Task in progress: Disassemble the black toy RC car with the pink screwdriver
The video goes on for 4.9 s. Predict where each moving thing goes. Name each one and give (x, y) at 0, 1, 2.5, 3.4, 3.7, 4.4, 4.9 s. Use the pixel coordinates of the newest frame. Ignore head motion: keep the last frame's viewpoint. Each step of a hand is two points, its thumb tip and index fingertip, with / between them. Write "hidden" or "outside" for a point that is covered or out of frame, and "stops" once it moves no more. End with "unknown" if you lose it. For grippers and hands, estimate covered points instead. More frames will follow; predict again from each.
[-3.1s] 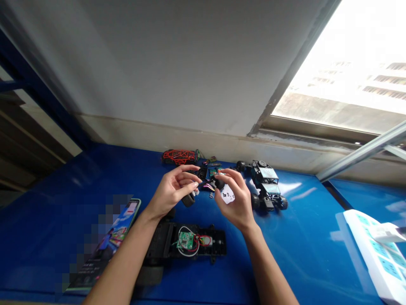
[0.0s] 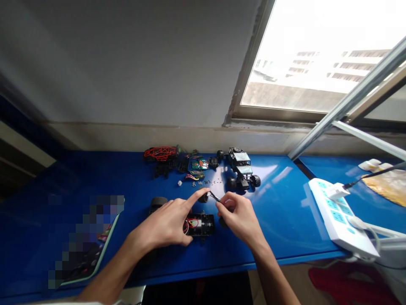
black toy wheel: (203, 198) (204, 195) (199, 204) (199, 204) (199, 204) (201, 188) (204, 192)
left hand: (187, 236)/(206, 190) (189, 228)/(202, 194) (193, 233)/(203, 203) (196, 207)/(206, 201) (193, 208)/(205, 203) (202, 191)/(206, 185) (203, 196)/(213, 189)
right hand: (217, 203)/(220, 210) (215, 207)/(215, 214) (220, 207)/(218, 209) (219, 207)/(217, 209) (219, 206)/(218, 209) (216, 207)/(214, 209) (224, 204)/(218, 202)

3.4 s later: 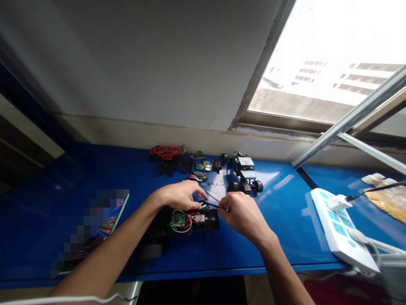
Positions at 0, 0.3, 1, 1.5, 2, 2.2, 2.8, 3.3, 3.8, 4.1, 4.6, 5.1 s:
black RC car chassis: (182, 221) (182, 221) (182, 221) (182, 221) (182, 221) (182, 221) (182, 221) (182, 221) (182, 221) (193, 224) stops
black toy wheel: (202, 205) (202, 205) (205, 189) (208, 193) (209, 196) (209, 197) (205, 197) (203, 199) (209, 200) (208, 200) (205, 199) hidden
left hand: (199, 207)/(209, 202) (196, 208)/(207, 204) (205, 192)/(210, 186) (206, 197)/(217, 191) (207, 197)/(218, 197) (206, 198)/(217, 198) (204, 199)/(214, 194) (201, 202)/(209, 204) (206, 202)/(196, 203) (203, 240)/(201, 215) (197, 236)/(212, 207) (196, 232)/(212, 201)

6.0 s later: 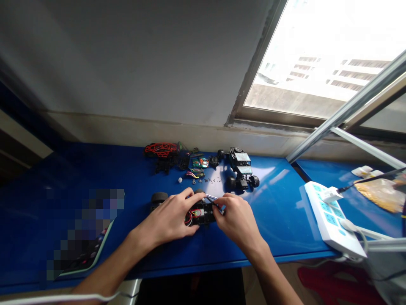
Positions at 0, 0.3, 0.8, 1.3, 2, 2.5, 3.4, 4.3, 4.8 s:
black toy wheel: hidden (198, 190) (198, 190) (193, 184) stops
black toy wheel: hidden hidden (220, 207) (215, 211) (212, 214) (213, 215) (210, 219) stops
left hand: (194, 223)/(207, 198) (195, 222)/(205, 197) (196, 216)/(205, 193) (193, 210)/(197, 187) stops
right hand: (217, 206)/(212, 207) (216, 206)/(214, 206) (212, 202)/(212, 198) (210, 216)/(211, 203) (206, 218)/(210, 209) (210, 219)/(211, 209) (211, 222)/(208, 210) stops

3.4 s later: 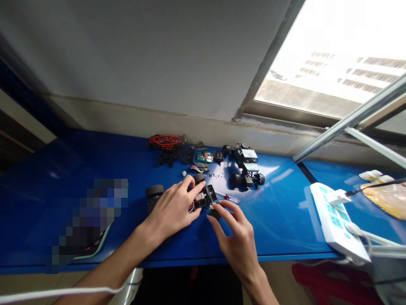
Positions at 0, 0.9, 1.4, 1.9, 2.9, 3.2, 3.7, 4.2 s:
left hand: (196, 205)/(205, 184) (196, 204)/(204, 182) (196, 204)/(204, 182) (196, 203)/(204, 182) (199, 204)/(208, 190) (199, 204)/(208, 190) (200, 205)/(209, 191) (199, 205)/(206, 188)

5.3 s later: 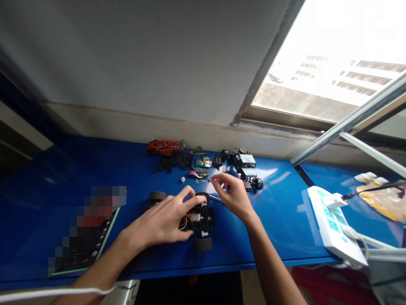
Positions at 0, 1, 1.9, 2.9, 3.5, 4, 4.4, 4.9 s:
black RC car chassis: (187, 221) (177, 223) stops
black toy wheel: (203, 244) (194, 245) stops
left hand: (187, 228)/(205, 202) (182, 229)/(194, 209) stops
right hand: (214, 181)/(211, 182) (185, 182)/(181, 183) (203, 214)/(202, 218) (205, 212)/(204, 220) (204, 214)/(202, 222) (205, 212)/(200, 218) (204, 213)/(200, 221) (204, 214)/(200, 222)

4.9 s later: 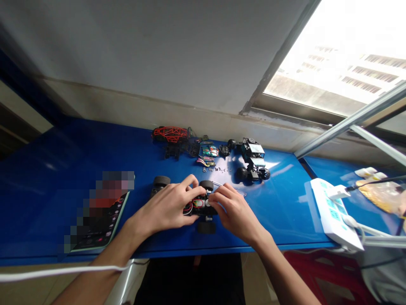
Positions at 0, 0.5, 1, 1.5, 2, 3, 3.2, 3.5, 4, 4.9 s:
black toy wheel: (206, 227) (205, 227) (205, 227) (209, 223) (208, 221) stops
left hand: (195, 213)/(203, 197) (195, 213)/(203, 197) (194, 211)/(203, 197) (197, 204)/(209, 195) stops
right hand: (214, 199)/(210, 207) (213, 200)/(209, 206) (214, 200)/(209, 204) (214, 197)/(210, 199) stops

